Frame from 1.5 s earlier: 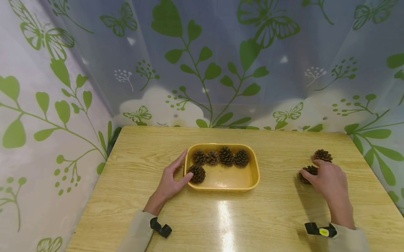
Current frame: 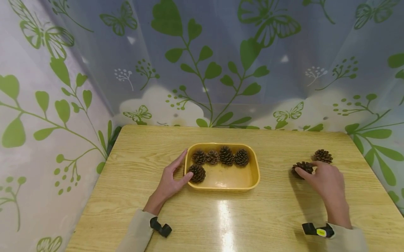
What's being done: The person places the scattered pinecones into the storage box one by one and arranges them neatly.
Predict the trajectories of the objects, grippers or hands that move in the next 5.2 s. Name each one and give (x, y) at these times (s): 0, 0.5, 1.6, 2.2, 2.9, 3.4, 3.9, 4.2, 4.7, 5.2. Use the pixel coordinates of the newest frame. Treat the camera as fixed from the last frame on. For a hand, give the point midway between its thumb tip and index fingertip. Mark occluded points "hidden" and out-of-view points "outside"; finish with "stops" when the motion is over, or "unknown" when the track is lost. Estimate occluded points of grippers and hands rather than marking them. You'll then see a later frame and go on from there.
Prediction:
brown pinecone: (302, 169) (296, 169) (284, 167) (280, 163) (273, 163) (267, 161) (258, 163) (250, 165) (239, 169) (232, 170)
right hand: (298, 165) (293, 164) (281, 162) (277, 158) (271, 158) (265, 157) (255, 159) (247, 161) (237, 165) (229, 166)

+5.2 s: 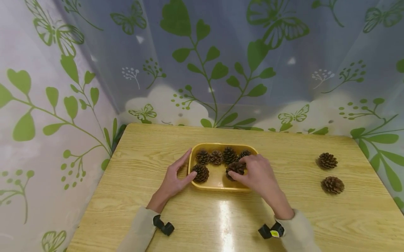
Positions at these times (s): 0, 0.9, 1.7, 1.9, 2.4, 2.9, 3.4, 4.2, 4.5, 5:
brown pinecone: (235, 170) (222, 174) (216, 172) stops
right hand: (233, 167) (219, 171) (213, 168) (213, 169) (219, 167) (225, 168) (232, 168) (251, 166) (258, 166) (277, 166)

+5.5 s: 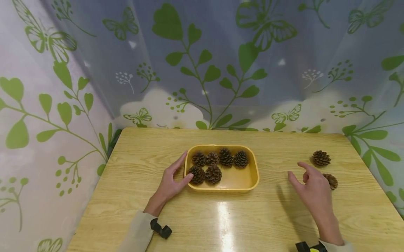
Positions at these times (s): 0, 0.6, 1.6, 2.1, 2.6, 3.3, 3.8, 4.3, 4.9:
reddish-brown pinecone: (330, 181) (330, 181) (330, 181) (326, 181) (327, 181) (327, 181) (327, 181) (322, 180) (314, 178)
right hand: (288, 166) (303, 168) (317, 172) (320, 173) (319, 175) (322, 176) (322, 177) (316, 176) (310, 174)

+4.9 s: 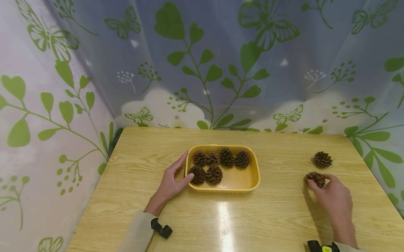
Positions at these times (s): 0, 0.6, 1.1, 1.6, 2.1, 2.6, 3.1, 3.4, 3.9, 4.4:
reddish-brown pinecone: (316, 179) (307, 177) (300, 172) (295, 168) (287, 165) (281, 163) (272, 161) (266, 161) (253, 165) (242, 171)
right hand: (311, 175) (303, 173) (296, 168) (291, 165) (284, 161) (278, 159) (270, 158) (263, 159) (250, 162) (240, 168)

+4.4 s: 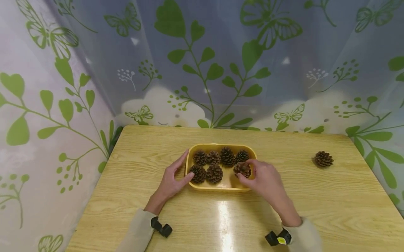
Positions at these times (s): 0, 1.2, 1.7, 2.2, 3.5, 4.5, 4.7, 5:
reddish-brown pinecone: (242, 170) (232, 174) stops
right hand: (240, 167) (230, 170) (229, 168) (231, 165) (264, 148) (297, 146) (303, 147) (312, 150)

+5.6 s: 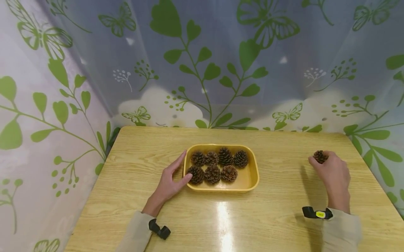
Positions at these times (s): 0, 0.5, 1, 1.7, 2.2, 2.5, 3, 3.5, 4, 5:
dark brown pinecone: (320, 157) (321, 157) (322, 157) (321, 158) (319, 159) (316, 159) (309, 157) (297, 155) (286, 155) (277, 151)
right hand: (311, 154) (313, 154) (316, 155) (318, 157) (316, 159) (313, 158) (305, 157) (294, 153) (282, 154) (274, 151)

